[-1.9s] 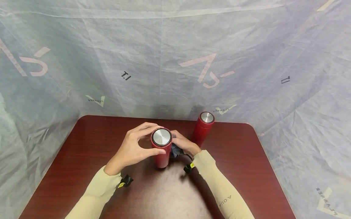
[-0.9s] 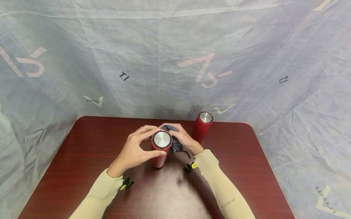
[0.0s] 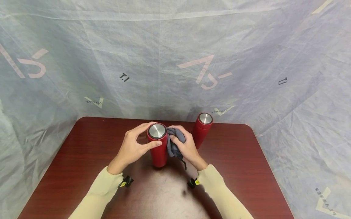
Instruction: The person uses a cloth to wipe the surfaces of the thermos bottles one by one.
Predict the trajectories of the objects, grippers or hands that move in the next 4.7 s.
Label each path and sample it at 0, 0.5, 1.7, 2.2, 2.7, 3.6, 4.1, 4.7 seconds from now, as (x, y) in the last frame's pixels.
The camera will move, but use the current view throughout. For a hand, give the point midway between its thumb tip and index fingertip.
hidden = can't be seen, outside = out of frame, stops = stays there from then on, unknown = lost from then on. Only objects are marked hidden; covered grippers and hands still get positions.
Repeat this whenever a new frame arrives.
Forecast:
red thermos bottle: (159, 148) (157, 146) (157, 140) stops
gray-blue cloth: (175, 143) (173, 147) (157, 150) (162, 149) (162, 152) (158, 165) (158, 161) (161, 153)
left hand: (159, 133) (155, 125) (154, 121) (155, 122) (156, 124) (153, 123) (155, 124) (158, 127)
right hand: (169, 132) (171, 149) (149, 157) (147, 157) (147, 161) (147, 177) (147, 171) (146, 160)

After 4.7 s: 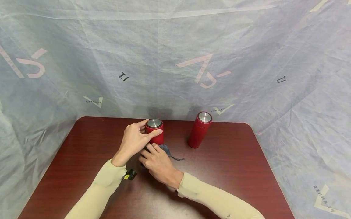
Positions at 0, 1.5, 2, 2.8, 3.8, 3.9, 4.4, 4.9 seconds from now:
red thermos bottle: (156, 142) (153, 140) (150, 140) stops
gray-blue cloth: (160, 152) (155, 157) (170, 144) (172, 133) (171, 133) (171, 133) (171, 132) (169, 125)
left hand: (158, 126) (151, 123) (150, 123) (150, 126) (147, 136) (148, 136) (149, 135) (151, 138)
right hand: (145, 159) (154, 164) (168, 145) (172, 128) (171, 128) (171, 128) (171, 128) (169, 120)

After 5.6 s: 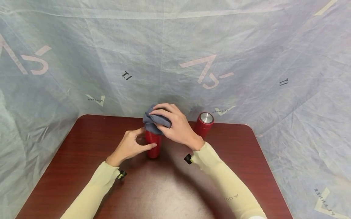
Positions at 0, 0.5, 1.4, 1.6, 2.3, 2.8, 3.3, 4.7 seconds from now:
gray-blue cloth: (156, 120) (154, 122) (160, 123) (160, 124) (159, 122) (156, 120) (159, 122) (178, 136)
right hand: (153, 119) (151, 121) (158, 118) (158, 120) (154, 122) (153, 120) (155, 119) (174, 127)

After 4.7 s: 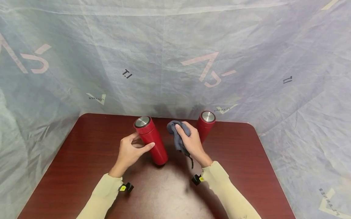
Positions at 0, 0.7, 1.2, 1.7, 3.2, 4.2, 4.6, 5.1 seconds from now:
red thermos bottle: (152, 141) (144, 134) (142, 133) (143, 133) (145, 130) (146, 126) stops
gray-blue cloth: (179, 135) (182, 149) (176, 152) (173, 148) (171, 156) (170, 152) (175, 145) (177, 139)
left hand: (150, 138) (138, 133) (135, 131) (138, 131) (137, 128) stops
right hand: (175, 126) (183, 140) (178, 146) (173, 143) (174, 138) (175, 142) (178, 140) (175, 137)

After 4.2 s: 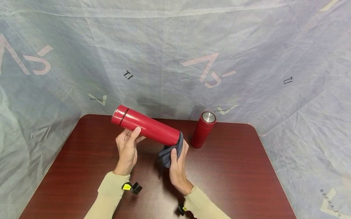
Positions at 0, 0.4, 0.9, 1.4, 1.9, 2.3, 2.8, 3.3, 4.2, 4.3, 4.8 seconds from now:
red thermos bottle: (146, 127) (146, 127) (145, 128) (143, 129) (144, 129) (145, 132) (144, 136) (145, 136) (147, 130) stops
gray-blue cloth: (171, 152) (176, 145) (177, 140) (175, 140) (178, 141) (181, 141) (185, 147) (196, 156) (220, 148) (222, 147) (225, 143)
left hand: (139, 126) (139, 127) (139, 128) (139, 129) (140, 129) (141, 130) (142, 133) (143, 132) (149, 126) stops
right hand: (176, 143) (178, 141) (175, 137) (175, 133) (180, 133) (183, 134) (184, 140) (194, 150) (220, 143) (222, 141) (225, 139)

